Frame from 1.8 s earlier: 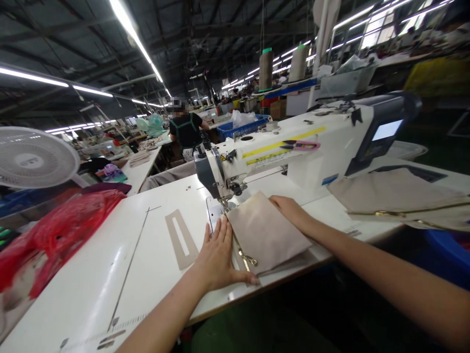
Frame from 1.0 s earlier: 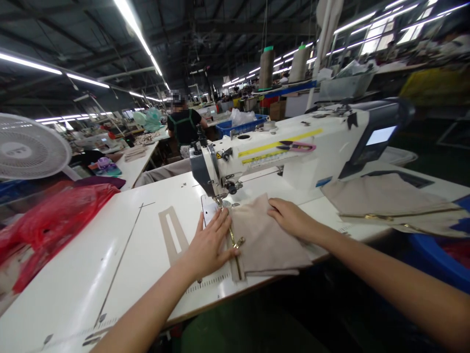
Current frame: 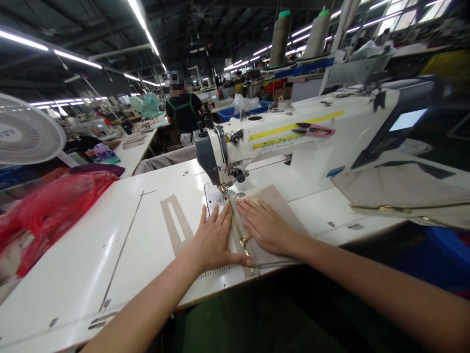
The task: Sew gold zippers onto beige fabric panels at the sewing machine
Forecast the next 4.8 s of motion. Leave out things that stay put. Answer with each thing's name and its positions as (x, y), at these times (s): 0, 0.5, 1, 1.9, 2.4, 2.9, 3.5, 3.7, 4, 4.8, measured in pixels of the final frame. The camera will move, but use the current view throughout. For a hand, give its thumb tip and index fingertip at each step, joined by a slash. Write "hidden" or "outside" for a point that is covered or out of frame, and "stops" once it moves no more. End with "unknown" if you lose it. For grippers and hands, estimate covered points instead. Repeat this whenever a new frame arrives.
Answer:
beige fabric panel with gold zipper: (267, 229) (266, 227) (265, 228) (267, 228) (268, 227) (272, 225) (270, 222) (266, 214) stops
beige slotted zipper trim piece: (177, 224) (177, 224) (189, 243) (237, 239) (239, 247) (232, 240) (238, 238) (238, 231) stops
left hand: (254, 261)/(234, 206) (253, 254)/(256, 253) (206, 305)/(201, 245) (216, 226)/(226, 212) (224, 219)/(233, 211) (218, 220)/(231, 208) (223, 217)/(233, 209) (225, 211)/(232, 204) stops

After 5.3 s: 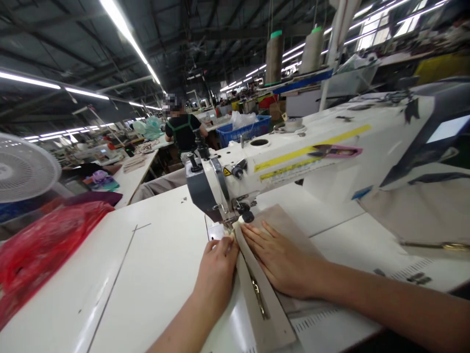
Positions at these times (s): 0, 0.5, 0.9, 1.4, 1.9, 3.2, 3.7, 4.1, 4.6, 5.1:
beige fabric panel with gold zipper: (285, 255) (271, 233) (275, 241) (274, 242) (270, 228) (266, 219) (271, 222) (271, 218) (264, 227) (263, 217)
beige slotted zipper trim piece: (255, 284) (243, 255) (241, 257) (242, 255) (237, 241) (233, 236) (236, 235) (235, 236) (234, 245) (235, 235)
left hand: (229, 254)/(242, 243) (228, 251)/(238, 242) (230, 252)/(238, 244) (234, 266)/(244, 260) (228, 250)/(238, 245) (245, 273)/(247, 274) (246, 273)/(248, 271) (244, 272)/(247, 273) (233, 272)/(241, 259) (232, 254)/(240, 249)
right hand: (253, 258)/(238, 234) (246, 252)/(232, 236) (259, 299)/(255, 298) (254, 297)/(250, 298) (248, 268)/(245, 276) (244, 234)/(240, 236) (238, 229)/(242, 230) (239, 217)/(241, 219) (251, 270)/(247, 270) (247, 260)/(241, 255)

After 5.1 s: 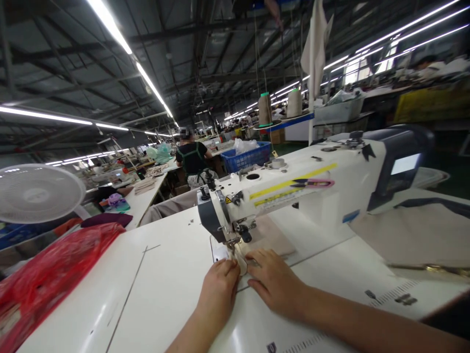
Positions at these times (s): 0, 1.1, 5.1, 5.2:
beige fabric panel with gold zipper: (264, 238) (263, 233) (277, 288) (279, 289)
beige slotted zipper trim piece: (239, 255) (237, 251) (267, 240) (267, 241)
left hand: (237, 274)/(244, 270) (235, 261)/(238, 267) (235, 264)/(239, 261) (236, 264)/(238, 262)
right hand: (251, 281)/(246, 275) (244, 255)/(241, 259) (245, 266)/(248, 273) (245, 265)/(246, 269)

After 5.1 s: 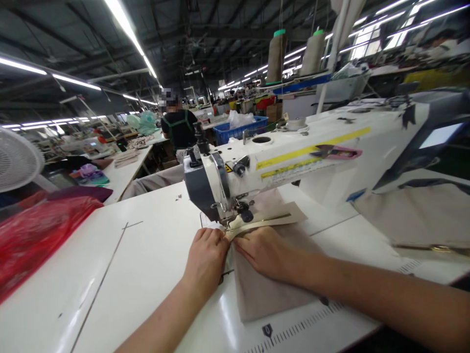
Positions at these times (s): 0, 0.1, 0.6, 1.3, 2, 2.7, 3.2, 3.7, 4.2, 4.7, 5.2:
beige fabric panel with gold zipper: (273, 270) (275, 271) (269, 266) (269, 258) (249, 308) (271, 294) (280, 247) (283, 274) (282, 276) (283, 276) (279, 269)
beige slotted zipper trim piece: (264, 220) (265, 221) (266, 217) (266, 215) (271, 248) (278, 244) (240, 260) (244, 286) (244, 287) (247, 292) (249, 284)
left hand: (227, 245)/(231, 241) (228, 245)/(230, 242) (229, 238)/(229, 241) (227, 235)/(226, 242) (236, 271)/(247, 258) (226, 239)/(230, 241) (222, 267)/(230, 272) (228, 262)/(235, 261) (225, 264)/(230, 264) (224, 258)/(236, 245) (227, 256)/(238, 247)
right hand: (239, 247)/(241, 254) (238, 247)/(239, 250) (237, 232)/(234, 237) (237, 233)/(233, 238) (261, 261)/(273, 279) outside/(232, 307) unknown

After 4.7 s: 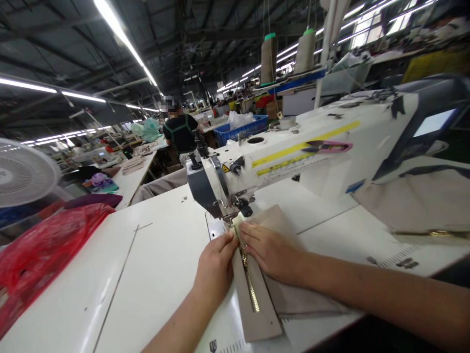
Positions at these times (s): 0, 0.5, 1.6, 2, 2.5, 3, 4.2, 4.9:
beige fabric panel with gold zipper: (283, 265) (279, 258) (275, 249) (273, 239) (262, 228) (262, 220) (261, 225) (260, 218)
beige slotted zipper trim piece: (250, 280) (252, 274) (244, 261) (241, 250) (235, 239) (239, 241) (237, 238) (236, 234)
left hand: (228, 251)/(238, 239) (231, 249)/(241, 241) (236, 267)/(246, 256) (230, 258)/(242, 250) (229, 245)/(237, 242) (226, 259)/(238, 241) (231, 256)/(241, 243) (224, 253)/(238, 240)
right hand: (245, 247)/(235, 235) (245, 243)/(235, 235) (267, 313)/(245, 289) (262, 299)/(242, 280) (253, 274)/(235, 258) (237, 226)/(237, 228) (245, 274)/(237, 250) (243, 247)/(234, 241)

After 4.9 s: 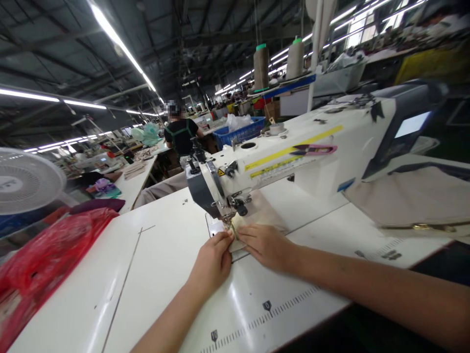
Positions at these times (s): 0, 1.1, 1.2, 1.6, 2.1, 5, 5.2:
beige fabric panel with gold zipper: (258, 218) (256, 212) (257, 211) (256, 210) (255, 209) (274, 247) (267, 245)
beige slotted zipper trim piece: (235, 233) (233, 229) (233, 228) (231, 226) (230, 227) (252, 221) (246, 222)
left hand: (225, 252)/(238, 239) (228, 237)/(232, 239) (228, 238)/(233, 238) (228, 235)/(234, 236) (226, 233)/(232, 235) (226, 241)/(231, 237) (228, 238)/(233, 238)
right hand: (242, 245)/(234, 239) (240, 236)/(234, 237) (241, 236)/(232, 233) (239, 232)/(233, 234) (239, 230)/(235, 234) unknown

